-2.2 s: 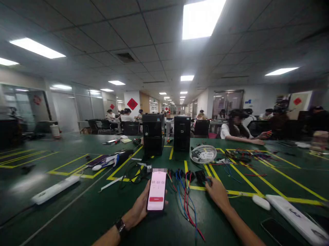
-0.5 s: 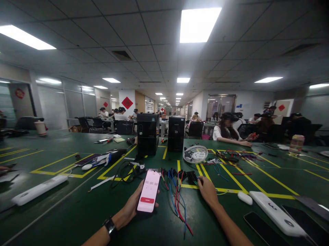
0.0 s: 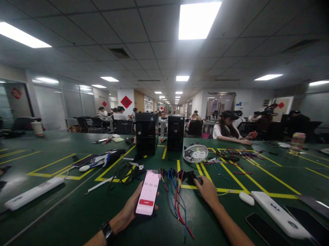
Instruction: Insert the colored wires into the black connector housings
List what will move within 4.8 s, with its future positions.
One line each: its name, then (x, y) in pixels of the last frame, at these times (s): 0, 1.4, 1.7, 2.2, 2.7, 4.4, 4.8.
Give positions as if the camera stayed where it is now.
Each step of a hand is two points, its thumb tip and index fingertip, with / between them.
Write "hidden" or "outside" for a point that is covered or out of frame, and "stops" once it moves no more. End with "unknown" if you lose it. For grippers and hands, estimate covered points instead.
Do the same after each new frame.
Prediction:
black connector with green wires: (191, 177) (195, 173) (196, 173) (195, 174) (196, 176) (197, 176) (215, 174)
left hand: (143, 186)/(147, 181) (149, 190)/(145, 180) (150, 190)/(145, 181) (150, 189)/(145, 181) (148, 187)/(145, 181) unknown
right hand: (196, 179)/(197, 179) (198, 179)/(200, 184) (198, 179)/(200, 185) (198, 180)/(201, 186) (198, 180)/(199, 181) (200, 179)/(200, 175) (200, 180)/(199, 173)

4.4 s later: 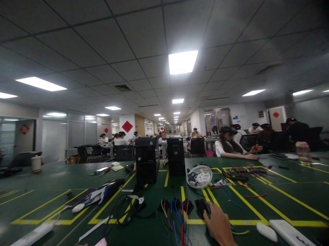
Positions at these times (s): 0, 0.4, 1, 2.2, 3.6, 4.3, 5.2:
small black connector housing: (164, 205) (164, 205) (166, 205) (181, 220) (175, 230) stops
black connector housing for blue wires: (176, 204) (176, 204) (173, 205) (200, 200) stops
black connector with green wires: (202, 206) (221, 201) stops
right hand: (207, 210)/(205, 204) (207, 211)/(204, 201) (172, 204)/(170, 201) (183, 224)/(182, 228) (188, 236)/outside (187, 232)/outside (182, 228)/(184, 245)

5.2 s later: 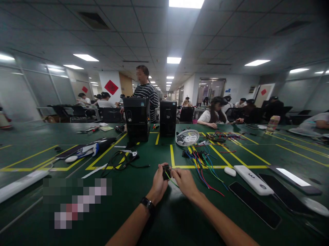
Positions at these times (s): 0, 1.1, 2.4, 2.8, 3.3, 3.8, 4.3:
small black connector housing: (166, 172) (158, 168) (164, 171) (167, 171) (167, 172) (166, 172) (156, 167)
left hand: (161, 164)/(167, 164) (154, 161)/(159, 160) (161, 164)/(166, 164) (161, 164)/(168, 164) (160, 165)/(167, 165) (160, 165)/(166, 165) (150, 161)/(155, 160)
right hand: (172, 170)/(172, 179) (174, 172)/(172, 178) (165, 177)/(167, 184) (168, 173)/(169, 182) (169, 173)/(171, 182) (168, 175)/(169, 183) (174, 168)/(172, 174)

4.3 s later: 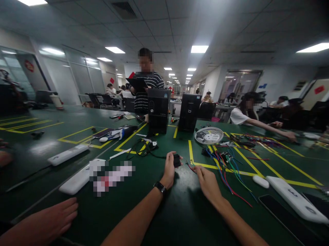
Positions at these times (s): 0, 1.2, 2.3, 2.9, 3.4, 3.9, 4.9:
small black connector housing: (176, 161) (177, 170) (168, 153) hidden hidden (173, 149) (173, 149)
black connector housing for blue wires: (206, 152) (206, 152) (206, 152) (206, 152) (207, 152) (191, 152) (186, 165)
short red wire: (191, 167) (189, 164) hidden hidden hidden (163, 160) (163, 160)
left hand: (171, 153)/(175, 154) (178, 161)/(180, 164) (167, 148)/(169, 146) (178, 146)/(176, 145) (184, 144)/(184, 142) (188, 146)/(188, 144) (182, 154)/(188, 155)
right hand: (196, 165)/(192, 170) (190, 172)/(187, 168) (161, 160)/(159, 154) (187, 175)/(182, 171) (208, 153)/(209, 152) (197, 156)/(196, 156) (192, 164)/(189, 172)

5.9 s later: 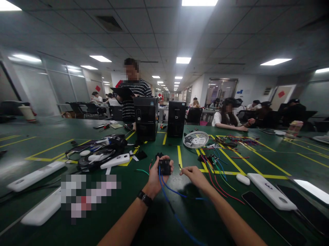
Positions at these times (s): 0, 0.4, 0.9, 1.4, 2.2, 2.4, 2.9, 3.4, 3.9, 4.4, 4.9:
black connector housing for blue wires: (164, 167) (168, 169) (171, 171) (174, 174) (172, 174) (173, 173) (167, 167) (161, 163) (164, 164) stops
blue wire: (180, 194) (176, 203) (184, 191) hidden hidden hidden (178, 180) (180, 184) (193, 184) stops
left hand: (161, 156)/(169, 158) (165, 157)/(172, 158) (167, 163)/(173, 163) (172, 166)/(176, 167) (169, 165)/(172, 166) (170, 165)/(173, 166) (162, 159)/(167, 159) (156, 156)/(163, 155) (159, 157)/(165, 157) stops
right hand: (182, 169)/(180, 175) (168, 168)/(170, 172) (176, 175)/(179, 183) (177, 175)/(179, 185) (176, 175)/(178, 182) (176, 176)/(178, 183) (180, 168)/(182, 177) (166, 168)/(166, 173) (168, 172)/(168, 179) stops

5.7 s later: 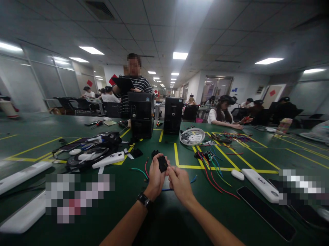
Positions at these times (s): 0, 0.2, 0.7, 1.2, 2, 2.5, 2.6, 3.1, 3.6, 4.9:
black connector housing for blue wires: (162, 164) (162, 164) (163, 164) (163, 162) (164, 161) (162, 163) (159, 163) (137, 153) (145, 156) (174, 156)
left hand: (156, 157)/(161, 155) (156, 157)/(161, 155) (156, 157)/(162, 154) (156, 156)/(162, 154) (156, 155)/(163, 154) (155, 155)/(161, 155) (154, 156)/(160, 154) (127, 147)/(136, 144) (138, 148)/(142, 147) (178, 147)/(177, 147)
right hand: (168, 168)/(167, 177) (167, 169)/(167, 178) (167, 170)/(168, 178) (167, 169)/(168, 178) (167, 169)/(168, 178) (167, 168)/(168, 178) (171, 164)/(170, 173) (163, 162)/(162, 169) (157, 179)/(162, 169) (195, 157)/(193, 155)

